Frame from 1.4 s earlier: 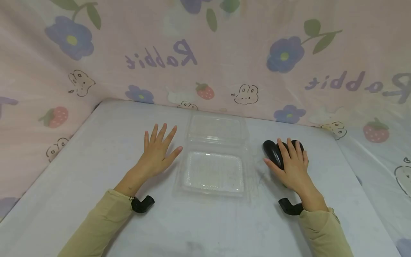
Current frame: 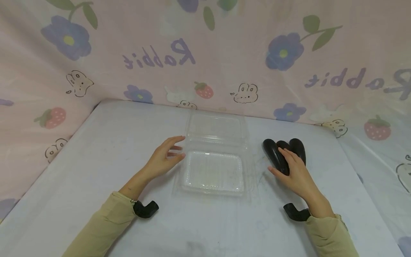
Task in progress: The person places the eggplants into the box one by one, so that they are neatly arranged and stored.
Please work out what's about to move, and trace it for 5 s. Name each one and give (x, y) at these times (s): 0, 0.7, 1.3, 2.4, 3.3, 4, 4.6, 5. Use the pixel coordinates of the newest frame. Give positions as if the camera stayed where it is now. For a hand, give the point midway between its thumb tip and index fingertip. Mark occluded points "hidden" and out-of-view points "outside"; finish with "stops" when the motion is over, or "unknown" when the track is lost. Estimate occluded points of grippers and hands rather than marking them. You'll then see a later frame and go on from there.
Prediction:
dark purple eggplant: (274, 155) (274, 155) (273, 156) (273, 150) (256, 141) (232, 145) (216, 160) (211, 168)
right hand: (277, 159) (278, 162) (278, 162) (277, 157) (263, 149) (241, 154) (225, 167) (222, 174)

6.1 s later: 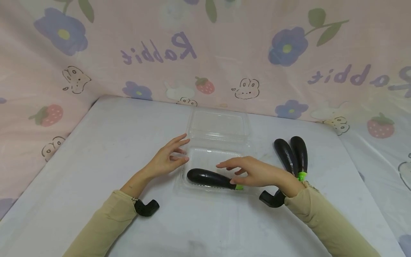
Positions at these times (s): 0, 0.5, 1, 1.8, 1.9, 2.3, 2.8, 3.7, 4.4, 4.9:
right hand: (226, 176) (228, 173) (240, 168) (265, 160) (267, 159) (271, 160) (278, 160) (286, 156) (284, 154) (280, 151)

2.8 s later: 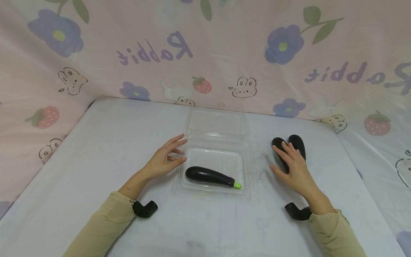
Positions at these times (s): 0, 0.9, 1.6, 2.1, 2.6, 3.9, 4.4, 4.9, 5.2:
dark purple eggplant: (282, 156) (283, 155) (281, 153) (277, 149) (267, 146) (226, 150) (218, 161) (211, 161) (212, 166)
right hand: (275, 158) (283, 154) (281, 153) (278, 150) (268, 147) (226, 154) (218, 164) (212, 163) (213, 162)

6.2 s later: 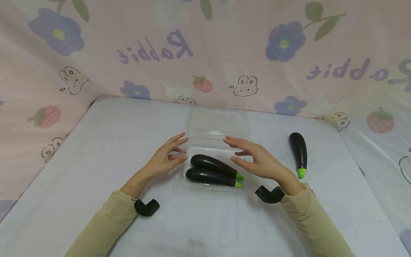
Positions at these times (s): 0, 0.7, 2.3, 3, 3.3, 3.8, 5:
dark purple eggplant: (299, 150) (299, 150) (299, 150) (299, 150) (299, 150) (298, 150) (288, 144)
right hand: (230, 151) (251, 148) (278, 149) (288, 147) (291, 147) (297, 148) (290, 143)

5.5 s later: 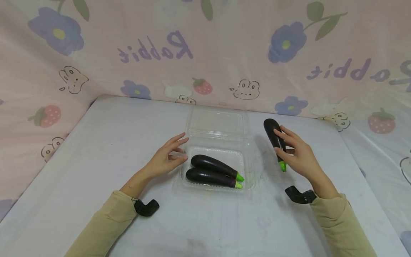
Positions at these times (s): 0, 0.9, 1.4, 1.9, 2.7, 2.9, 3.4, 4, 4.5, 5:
dark purple eggplant: (276, 139) (243, 143) (228, 150) (222, 153) (217, 154) stops
right hand: (277, 140) (245, 146) (231, 154) (224, 157) (218, 156) (218, 156) (227, 152) (242, 148) (256, 138) (258, 135)

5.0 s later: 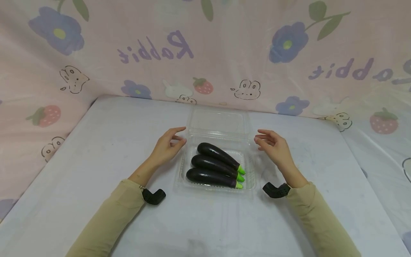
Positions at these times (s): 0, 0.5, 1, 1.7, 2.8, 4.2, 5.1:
right hand: (259, 135) (255, 132) (251, 132) (251, 131) (255, 126) (255, 127) (263, 125)

